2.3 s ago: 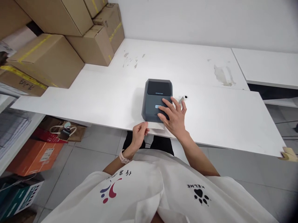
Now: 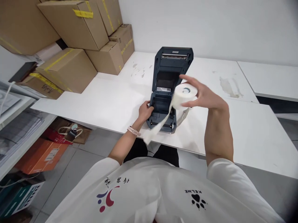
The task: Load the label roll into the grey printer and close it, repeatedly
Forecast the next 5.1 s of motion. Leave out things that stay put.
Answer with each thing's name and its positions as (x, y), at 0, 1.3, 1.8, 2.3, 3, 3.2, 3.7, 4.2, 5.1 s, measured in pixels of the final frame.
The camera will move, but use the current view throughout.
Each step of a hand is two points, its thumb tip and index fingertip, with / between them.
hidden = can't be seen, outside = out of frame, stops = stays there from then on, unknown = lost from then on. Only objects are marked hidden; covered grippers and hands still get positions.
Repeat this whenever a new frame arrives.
grey label printer with hinged lid: (165, 92) (165, 92) (165, 92) (165, 92) (164, 92) (165, 96) (163, 109) (163, 110) (164, 108)
small white label roll: hidden (178, 101) (160, 108) stops
left hand: (152, 109)/(152, 103) (152, 109)/(152, 102) (153, 109)/(152, 102) (157, 108)/(154, 101) (159, 130)/(148, 114) (148, 120)/(143, 113) (157, 116)/(151, 107) (156, 131)/(156, 136) (141, 118)/(146, 121)
right hand: (180, 106)/(179, 78) (177, 107)/(171, 100) (160, 110)/(157, 107) (152, 132)/(153, 121) (203, 40)/(188, 41) (212, 69)/(184, 70) (172, 117)/(182, 105) (173, 118)/(176, 108) (178, 116)/(177, 98)

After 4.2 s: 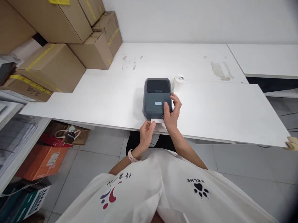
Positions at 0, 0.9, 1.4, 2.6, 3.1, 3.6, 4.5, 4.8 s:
grey label printer with hinged lid: (157, 99) (157, 95) (157, 80) stops
large white label roll: (179, 83) (179, 83) (179, 83) (179, 83) (179, 79) (156, 91) (156, 95) (156, 95)
small white label roll: (156, 97) (156, 97) (156, 97) (182, 96) stops
left hand: (153, 120)/(153, 125) (137, 109)/(141, 112) (152, 98)/(146, 86) (148, 100)/(144, 87) (148, 100)/(142, 86) (149, 100)/(143, 85) (148, 99)/(146, 86) (151, 102)/(142, 92)
right hand: (167, 104)/(170, 95) (171, 101)/(169, 83) (181, 27)/(183, 11) (183, 100)/(181, 93) (175, 81)/(177, 74) (156, 99)/(151, 89) (150, 118)/(147, 108) (154, 113)/(150, 109)

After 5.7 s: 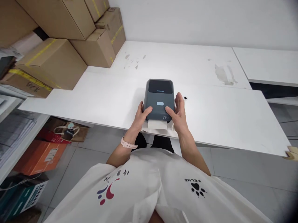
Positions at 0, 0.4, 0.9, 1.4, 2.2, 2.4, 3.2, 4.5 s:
grey label printer with hinged lid: (159, 100) (159, 101) (159, 101) (159, 101) (161, 84) (161, 81) stops
large white label roll: (158, 97) (158, 97) (158, 97) (158, 97) (158, 97) (158, 97) (164, 95) (180, 87)
small white label roll: (185, 98) (185, 98) (185, 98) (185, 98) hidden hidden hidden (182, 92)
right hand: (166, 108)/(177, 94) (165, 110)/(172, 101) (166, 110)/(174, 102) (161, 106)/(175, 90) (181, 74)/(188, 57) (177, 58)/(185, 42) (166, 101)/(159, 80) (181, 98)/(176, 95)

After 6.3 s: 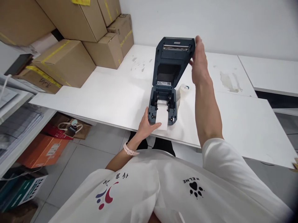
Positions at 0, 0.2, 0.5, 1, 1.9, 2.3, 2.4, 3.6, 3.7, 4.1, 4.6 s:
grey label printer with hinged lid: (165, 85) (165, 87) (164, 103) (165, 102) (165, 102) (166, 92) (166, 88) (165, 84) stops
large white label roll: (184, 90) (184, 90) (184, 90) (184, 90) (184, 90) (184, 90) (184, 90) (184, 90) (184, 90) (184, 90) (178, 85)
small white label roll: (162, 103) (162, 103) (162, 103) (162, 103) (162, 103) (162, 103) (162, 103) (193, 103) (189, 102) stops
left hand: (161, 123)/(147, 107) (152, 117)/(146, 108) (153, 106)/(148, 99) (157, 114)/(149, 106) (159, 124)/(157, 133) (153, 103)/(150, 97) (157, 101)/(153, 93) (154, 104)/(151, 89) stops
right hand: (200, 44)/(194, 33) (200, 59)/(185, 53) (171, 108)/(169, 98) (172, 109)/(172, 100) (168, 116)/(168, 108) (184, 77)/(203, 53) (184, 62)/(212, 33) (190, 107)/(190, 100) (186, 106)/(185, 100) (185, 96)/(190, 85) (174, 92)/(172, 80)

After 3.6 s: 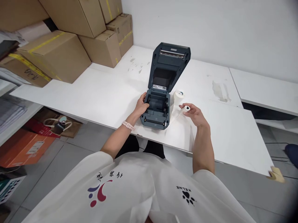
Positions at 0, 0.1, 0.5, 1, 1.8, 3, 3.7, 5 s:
grey label printer with hinged lid: (160, 89) (160, 89) (160, 89) (160, 89) (160, 89) (160, 91) (157, 107) (158, 110)
large white label roll: (178, 97) (178, 97) (178, 97) (172, 91) (157, 104) stops
left hand: (148, 107)/(147, 92) (148, 107)/(146, 92) (148, 107)/(146, 92) (148, 107)/(145, 92) (149, 106)/(147, 92) (151, 121)/(142, 108) (148, 113)/(141, 105) (152, 133)/(149, 138)
right hand: (182, 113)/(182, 106) (179, 112)/(178, 106) (179, 102)/(184, 91) (168, 98)/(167, 85) (149, 125)/(146, 117) (192, 71)/(179, 59) (165, 116)/(169, 103) (157, 116)/(157, 114)

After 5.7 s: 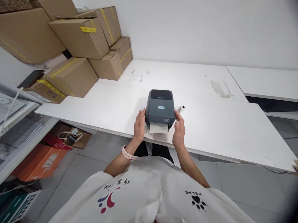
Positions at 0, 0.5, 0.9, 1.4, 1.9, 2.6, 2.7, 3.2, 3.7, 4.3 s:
grey label printer with hinged lid: (161, 108) (161, 94) stops
large white label roll: (159, 106) (159, 106) (159, 106) (173, 97) (180, 94) (176, 96) stops
small white label roll: (182, 108) (182, 108) (182, 108) (182, 108) (182, 108) (183, 104) (167, 99) (157, 109) stops
left hand: (143, 115)/(146, 108) (150, 109)/(149, 104) (149, 109)/(149, 105) (149, 109)/(149, 105) (149, 109)/(149, 105) (149, 109)/(150, 105) (149, 109)/(150, 105) (151, 109)/(149, 103) (154, 107)/(151, 103) (156, 124)/(147, 112)
right hand: (176, 121)/(176, 111) (176, 70)/(182, 54) (157, 98)/(157, 94) (171, 106)/(166, 90) (175, 98)/(178, 88) (179, 107)/(174, 101) (166, 105)/(163, 99) (157, 113)/(155, 112) (156, 126)/(152, 120) (188, 62)/(173, 61)

